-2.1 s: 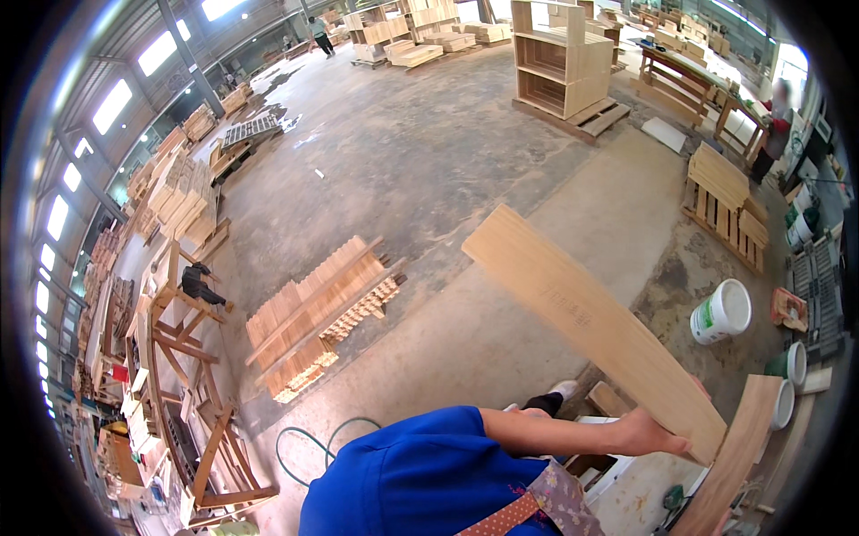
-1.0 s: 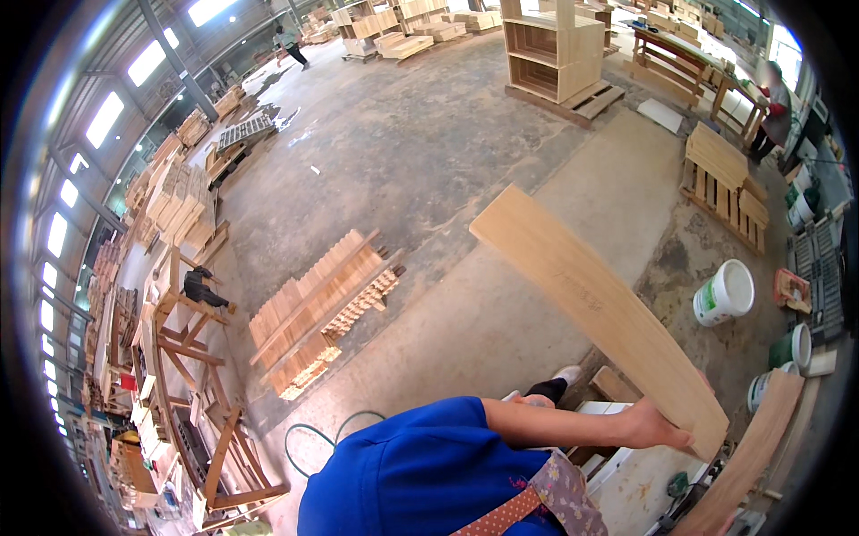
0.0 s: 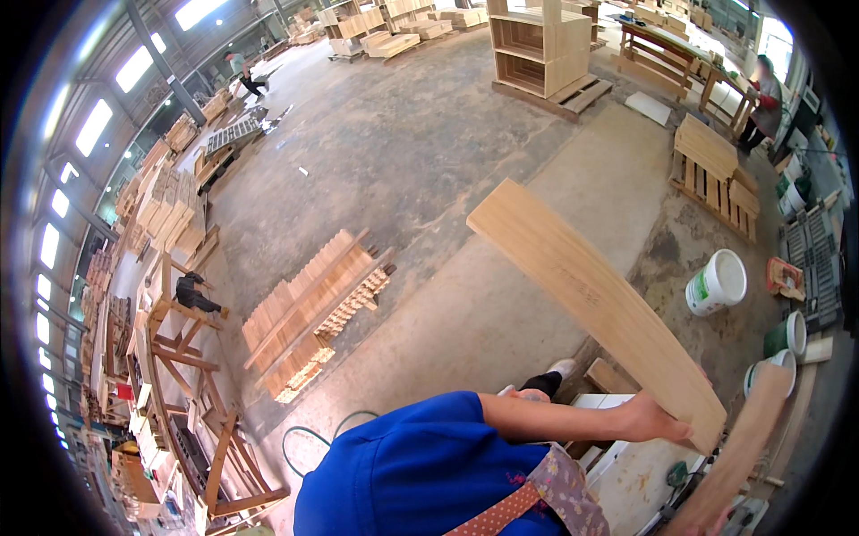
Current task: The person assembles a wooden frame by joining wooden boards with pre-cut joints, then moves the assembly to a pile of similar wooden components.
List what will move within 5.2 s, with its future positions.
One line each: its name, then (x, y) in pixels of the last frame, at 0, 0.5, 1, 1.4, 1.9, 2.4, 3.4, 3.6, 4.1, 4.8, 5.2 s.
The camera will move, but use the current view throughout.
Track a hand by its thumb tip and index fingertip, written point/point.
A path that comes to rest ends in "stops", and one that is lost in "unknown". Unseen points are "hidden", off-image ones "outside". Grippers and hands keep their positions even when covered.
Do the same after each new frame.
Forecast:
L-shaped joined pale wooden boards: (615, 315) (609, 308) (632, 316) (709, 337) (745, 401) (729, 398) (689, 373) (701, 373) (714, 404) (712, 419) (713, 420)
darker brown wooden plank: (738, 453) (755, 454) (667, 510) outside outside outside outside outside outside (709, 535) (715, 531)
left hand: (684, 430)/(704, 382) (685, 423)/(702, 373) (694, 414)/(703, 373) (712, 349)/(722, 328) (745, 397)/(750, 396) (728, 452)/(737, 436) (700, 424)/(710, 412) (702, 430)/(718, 408) (712, 428)/(723, 417) (708, 466)/(731, 431) (709, 463)/(734, 427)
right hand: (697, 522)/(732, 501) (706, 529)/(733, 509) outside outside (708, 517)/(750, 509) (719, 518)/(744, 504) outside outside outside outside outside

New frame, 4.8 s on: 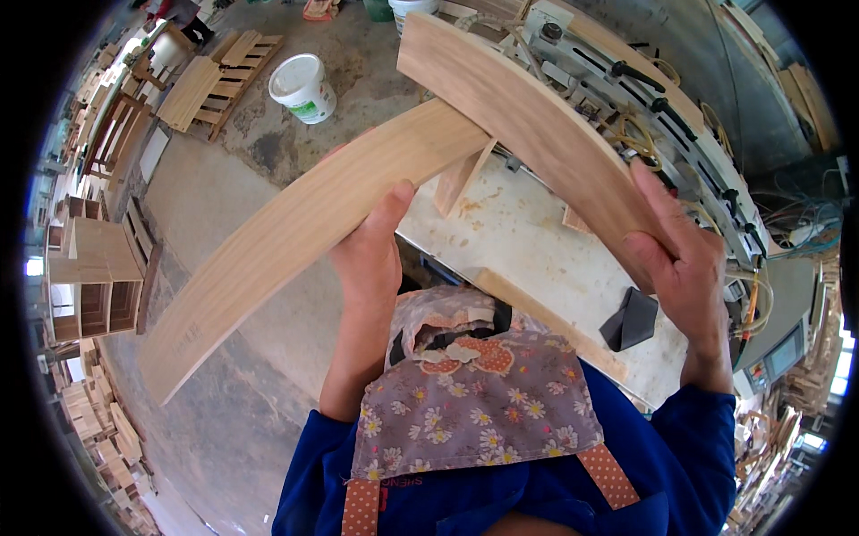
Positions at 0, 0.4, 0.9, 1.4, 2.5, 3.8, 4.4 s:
L-shaped joined pale wooden boards: (322, 208) (326, 203) (321, 207) (285, 238) (183, 246) (333, 182) (302, 217)
darker brown wooden plank: (544, 134) (534, 130) (538, 124) (588, 56) (537, 250) stops
left hand: (401, 187)/(356, 145) (397, 182)/(350, 144) (406, 184)/(366, 141) (418, 180)/(371, 141) (214, 207)/(197, 193) (295, 210)/(312, 162) (317, 225)/(300, 179)
right hand: (639, 239)/(642, 170) (624, 234)/(626, 169) (637, 221)/(638, 159) (673, 192)/(678, 132) (592, 280)/(583, 260) (537, 213)/(536, 174) (573, 291)/(583, 284)

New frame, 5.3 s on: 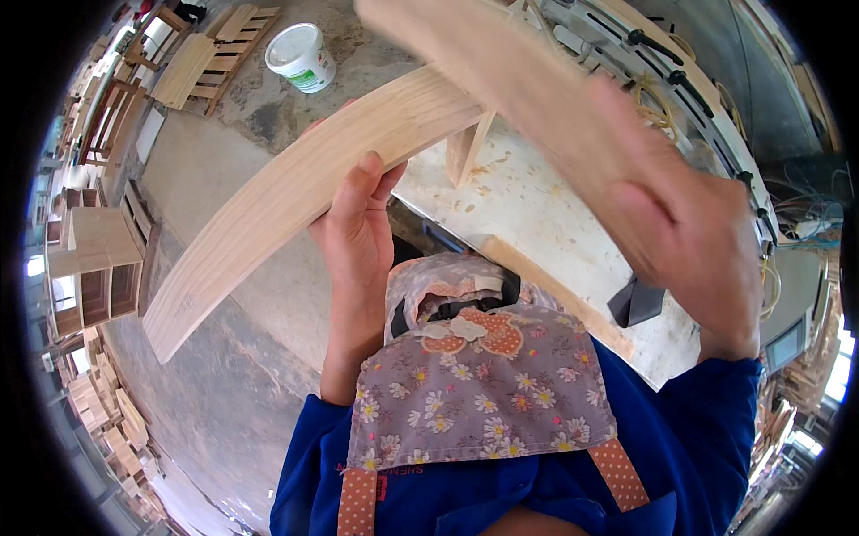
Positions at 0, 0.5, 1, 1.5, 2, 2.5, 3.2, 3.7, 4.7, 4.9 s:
L-shaped joined pale wooden boards: (309, 174) (314, 172) (316, 174) (268, 167) (315, 130) (353, 146) (408, 134) (408, 148) (382, 151) (381, 150)
darker brown wooden plank: (537, 100) (534, 104) (540, 109) (599, 129) (581, 225) stops
left hand: (366, 156)/(328, 120) (369, 156)/(333, 120) (373, 158)/(334, 121) (284, 161)/(270, 131) (306, 155)/(294, 118) (334, 166)/(334, 130) (367, 155)/(365, 101) (414, 189)/(372, 84) (370, 172)/(359, 101) (371, 175)/(357, 106)
right hand: (638, 190)/(617, 101) (623, 197)/(602, 111) (633, 197)/(613, 117) (672, 209)/(669, 141) (582, 192)/(591, 133) (536, 139)/(529, 83) (542, 187)/(567, 75) (590, 192)/(567, 94) (707, 133)/(710, 86) (745, 146)/(761, 107)

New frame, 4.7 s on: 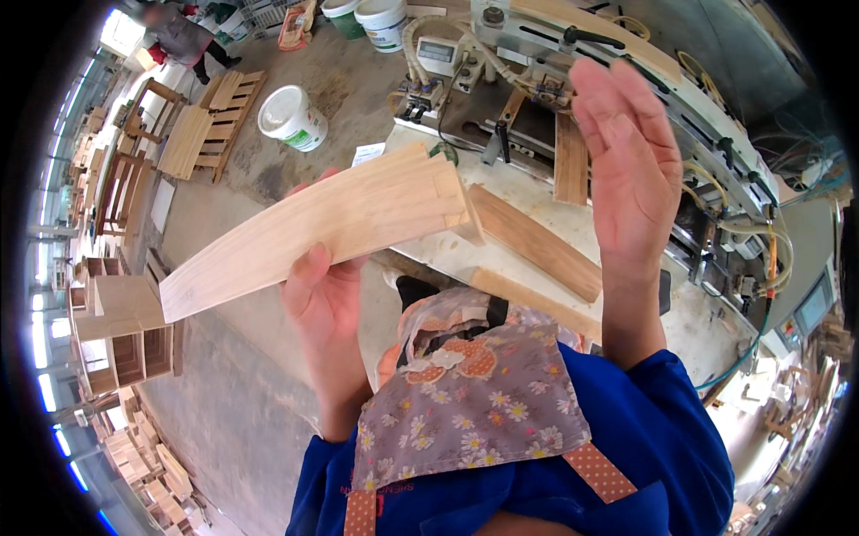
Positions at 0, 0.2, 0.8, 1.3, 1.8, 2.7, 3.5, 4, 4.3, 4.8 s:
L-shaped joined pale wooden boards: (329, 225) (329, 224) (314, 229) (289, 234) (280, 250) (281, 262) (283, 263) (285, 263) (284, 264) (235, 271)
darker brown wooden plank: (537, 245) (537, 245) (537, 245) (523, 235) (527, 242) (380, 140) (373, 143) (376, 152) (384, 127) (524, 192)
left hand: (315, 248)/(308, 185) (318, 249)/(308, 189) (313, 246)/(304, 190) (303, 231)/(289, 196) (307, 236)/(285, 205) (322, 234)/(292, 206) (322, 232)/(290, 207) (321, 232)/(294, 206) (324, 233)/(295, 207) (227, 297)/(220, 256)
right hand: (623, 120)/(620, 65) (669, 118)/(683, 62) (620, 140)/(615, 87) (575, 285)/(580, 247) (576, 279)/(586, 267) (542, 215)/(484, 113) (526, 215)/(465, 123) (523, 208)/(461, 111) (529, 228)/(477, 134) (575, 247)/(572, 208)

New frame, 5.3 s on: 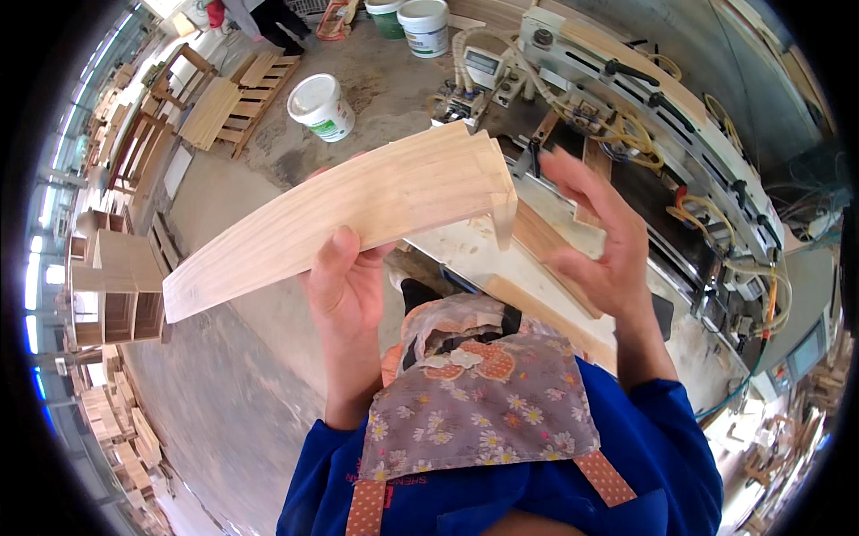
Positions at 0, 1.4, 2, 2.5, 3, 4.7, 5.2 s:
L-shaped joined pale wooden boards: (342, 212) (336, 144) (322, 156) (329, 145) (356, 149) (433, 107) (434, 109)
left hand: (339, 226)/(324, 171) (354, 154)/(340, 127) (375, 158)/(357, 135) (394, 143)/(381, 133) (372, 142)/(373, 137) (392, 93)/(307, 23) (392, 89)/outside
right hand: (539, 250)/(564, 158) (525, 126)/(477, 160) (512, 114)/(478, 166) (510, 133)/(480, 182) (560, 152)/(506, 185) outside outside

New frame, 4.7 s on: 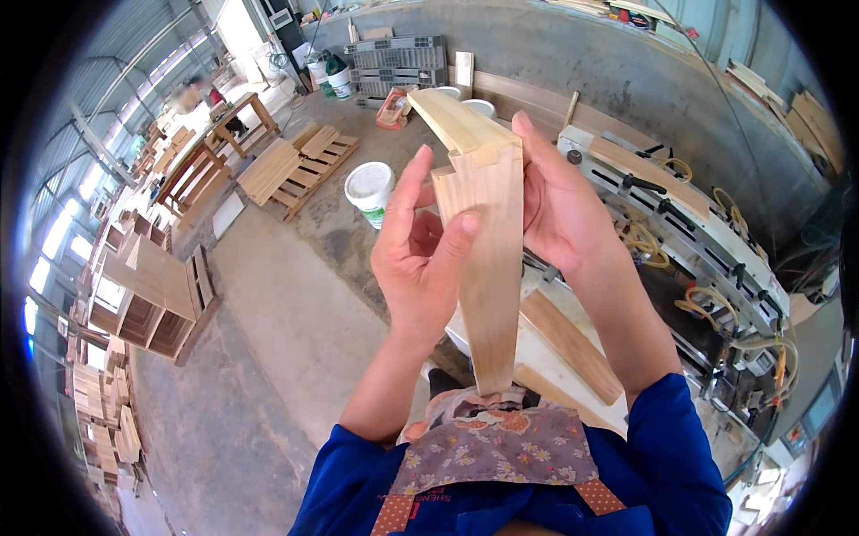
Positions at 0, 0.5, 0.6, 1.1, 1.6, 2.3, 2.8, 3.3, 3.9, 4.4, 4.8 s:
L-shaped joined pale wooden boards: (491, 228) (493, 231) (494, 231) (517, 253) (496, 268) (452, 291) (451, 285) (463, 286) (458, 295) (462, 284) (456, 292)
left hand: (469, 217)/(417, 154) (473, 217)/(441, 149) (474, 216)/(443, 150) (492, 222)/(484, 153) (452, 246)/(422, 191) (411, 270)/(361, 227) (400, 282)/(353, 255) (416, 280)/(371, 251) (426, 279)/(381, 250) (426, 284)/(386, 259) (411, 286)/(380, 251)
right hand: (529, 121)/(472, 135) (540, 154)/(492, 153) (541, 156)/(494, 153) (572, 153)/(517, 150) (543, 130)/(488, 136) (458, 144)/(439, 121) (466, 161)/(437, 164) (470, 182)/(458, 147) (468, 157)/(410, 187) (459, 169)/(417, 183) (475, 202)/(436, 210)

